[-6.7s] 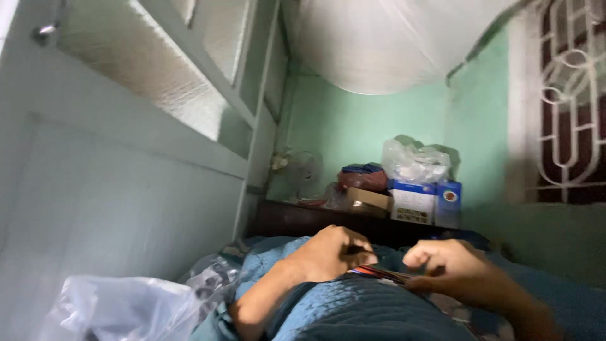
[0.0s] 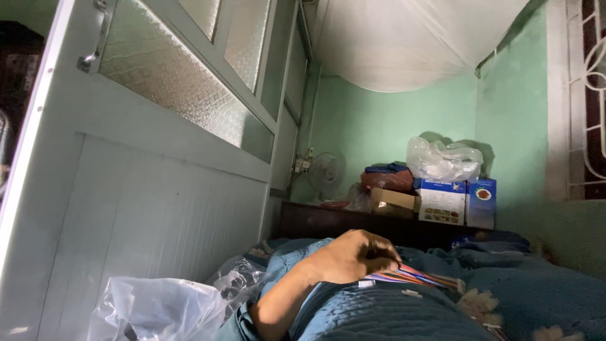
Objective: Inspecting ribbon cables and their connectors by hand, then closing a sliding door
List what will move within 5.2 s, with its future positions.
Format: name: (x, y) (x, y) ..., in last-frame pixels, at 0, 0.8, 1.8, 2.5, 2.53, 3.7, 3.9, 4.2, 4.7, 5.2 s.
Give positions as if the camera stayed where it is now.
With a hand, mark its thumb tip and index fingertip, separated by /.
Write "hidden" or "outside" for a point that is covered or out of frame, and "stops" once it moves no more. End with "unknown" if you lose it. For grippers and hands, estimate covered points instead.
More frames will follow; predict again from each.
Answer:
multicolored ribbon cable: hidden hidden (407, 178) (364, 151) (362, 151) (387, 180) (390, 183) (394, 187) (405, 212) (412, 236)
bundle of ribbon cables: (412, 276) (368, 225) (359, 308) (376, 306) stops
left hand: (396, 266)/(399, 269) (355, 215)/(358, 223) (358, 314)/(363, 308) (377, 218)/(372, 202) (379, 216)/(371, 202) (377, 219)/(376, 227) (376, 224)/(377, 232) (375, 230)/(379, 235) (392, 253)/(391, 261) (407, 211)/(406, 194)
right hand: (577, 258)/(572, 257) (385, 229)/(378, 221) (426, 211)/(419, 203) (372, 186)/(374, 184) (368, 187)/(372, 185) (382, 212)/(379, 215) (371, 219)/(364, 208) (372, 218)/(365, 217) (397, 202)/(397, 202) (396, 204)/(401, 211)

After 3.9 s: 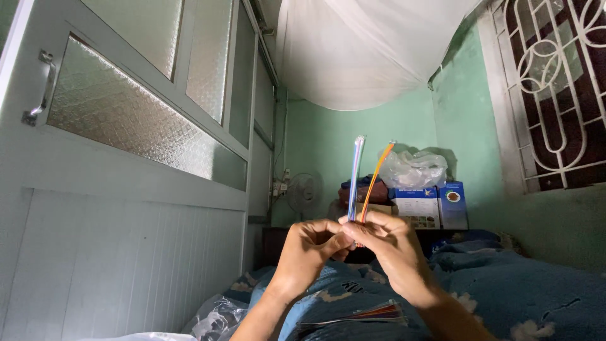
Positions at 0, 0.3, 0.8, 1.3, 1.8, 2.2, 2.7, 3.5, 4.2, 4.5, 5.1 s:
multicolored ribbon cable: (360, 194) (364, 197) (377, 219) (385, 240) (403, 247) (403, 213) (412, 246) (406, 230) (406, 234) (407, 236) (412, 233)
bundle of ribbon cables: (360, 315) (360, 315) (360, 315) (360, 315) (360, 315) (360, 315) (360, 315) (360, 315) hidden hidden (354, 273)
left hand: (352, 234)/(354, 242) (352, 239)/(356, 244) (370, 259)/(370, 267) (377, 218)/(375, 202) (388, 204)/(380, 199) (379, 196)/(377, 196) (390, 204)/(385, 198) (383, 225)/(377, 212) outside/(437, 330) outside/(432, 328) (344, 282)/(353, 287)
right hand: (347, 230)/(339, 220) (348, 229)/(342, 229) (369, 211)/(369, 211) (368, 212)/(373, 219) (380, 224)/(387, 231) (378, 211)/(386, 214) (381, 216)/(387, 225) (385, 206)/(386, 213) (383, 210)/(386, 221) (383, 213)/(396, 228) (386, 208)/(418, 227)

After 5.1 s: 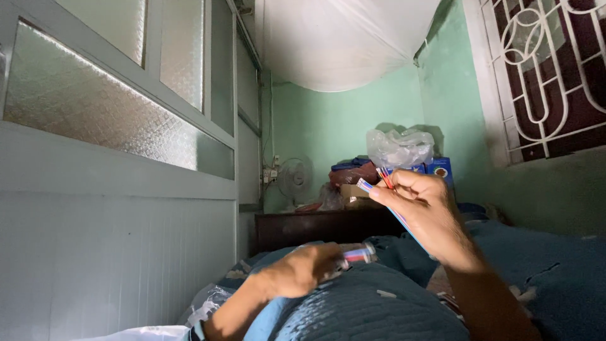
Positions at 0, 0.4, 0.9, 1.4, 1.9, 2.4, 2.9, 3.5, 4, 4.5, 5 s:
multicolored ribbon cable: (397, 214) (396, 215) (396, 220) (372, 188) (365, 187) (364, 183) (360, 184) (362, 186) (362, 186) (363, 187) (398, 218)
bundle of ribbon cables: (343, 258) (367, 275) (348, 284) stops
small white connector housing: (386, 294) (386, 294) (362, 240) (340, 190) (339, 196) (332, 184) (338, 181) (342, 184) (341, 186) stops
left hand: (333, 267)/(342, 271) (378, 282)/(395, 278) (366, 292)/(379, 295) (344, 197)/(342, 185) (350, 202)/(343, 194) (335, 188)/(336, 183) (333, 180)/(340, 171) (336, 180)/(344, 171) (339, 182)/(343, 172) (343, 195)/(344, 175) (348, 197)/(347, 176)
right hand: (371, 191)/(403, 208) (372, 192)/(390, 209) (372, 198)/(386, 212) (358, 197)/(370, 207) (355, 194)/(373, 207) (358, 188)/(372, 202) (350, 191)/(362, 203) (353, 193)/(370, 204) (351, 190)/(372, 206) (354, 197)/(369, 209) (357, 197)/(355, 203)

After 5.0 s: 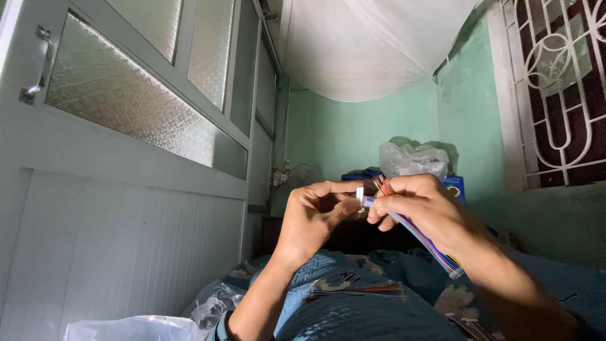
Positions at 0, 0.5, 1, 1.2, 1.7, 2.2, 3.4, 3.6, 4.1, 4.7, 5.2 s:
multicolored ribbon cable: (413, 230) (381, 193) (381, 196) (384, 196) (378, 196) (381, 199) (378, 198) (396, 254) (381, 195) (382, 193) (394, 216)
small white connector housing: (360, 196) (359, 194) (362, 196) (360, 196) (359, 196) (359, 193) (368, 189) (372, 193) (374, 145) (377, 142) (388, 165)
left hand: (364, 205)/(364, 183) (360, 202)/(361, 186) (364, 203)/(364, 187) (360, 201)/(361, 186) (362, 201)/(364, 186) (359, 196)/(364, 186) (361, 191)/(356, 207) (366, 191)/(363, 204) (397, 243)/(396, 251) (395, 246)/(394, 249) (413, 277)/(405, 272)
right hand: (373, 205)/(369, 211) (375, 197)/(382, 215) (374, 206)/(378, 215) (375, 206)/(378, 214) (373, 204)/(373, 212) (372, 199)/(373, 210) (369, 207)/(366, 213) (370, 209)/(368, 215) (388, 179)/(378, 182) (383, 207)/(383, 204) (394, 180)/(396, 179)

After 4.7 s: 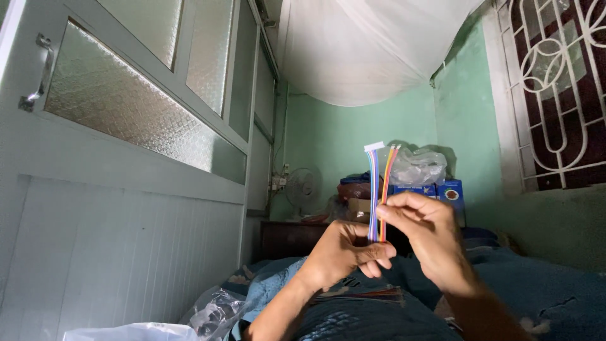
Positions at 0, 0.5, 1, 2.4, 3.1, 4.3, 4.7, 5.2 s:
multicolored ribbon cable: (379, 196) (391, 219) (392, 256) (411, 259) (403, 249) (395, 244) (398, 252) hidden
small white connector housing: (374, 146) (384, 169) hidden (365, 206) (367, 202) (362, 194) (364, 201) hidden
left hand: (392, 249)/(392, 251) (410, 279)/(402, 274) (381, 200)/(376, 203) (362, 202)/(368, 199) (369, 211)/(368, 197) (365, 202)/(365, 194) (368, 208)/(367, 197) (362, 308)/(356, 299)
right hand: (380, 211)/(380, 207) (391, 184)/(393, 182) (372, 217)/(374, 218) (378, 209)/(380, 216) (379, 207)/(375, 213) (374, 214)/(369, 211) (374, 216)/(370, 221) (481, 308)/(485, 315)

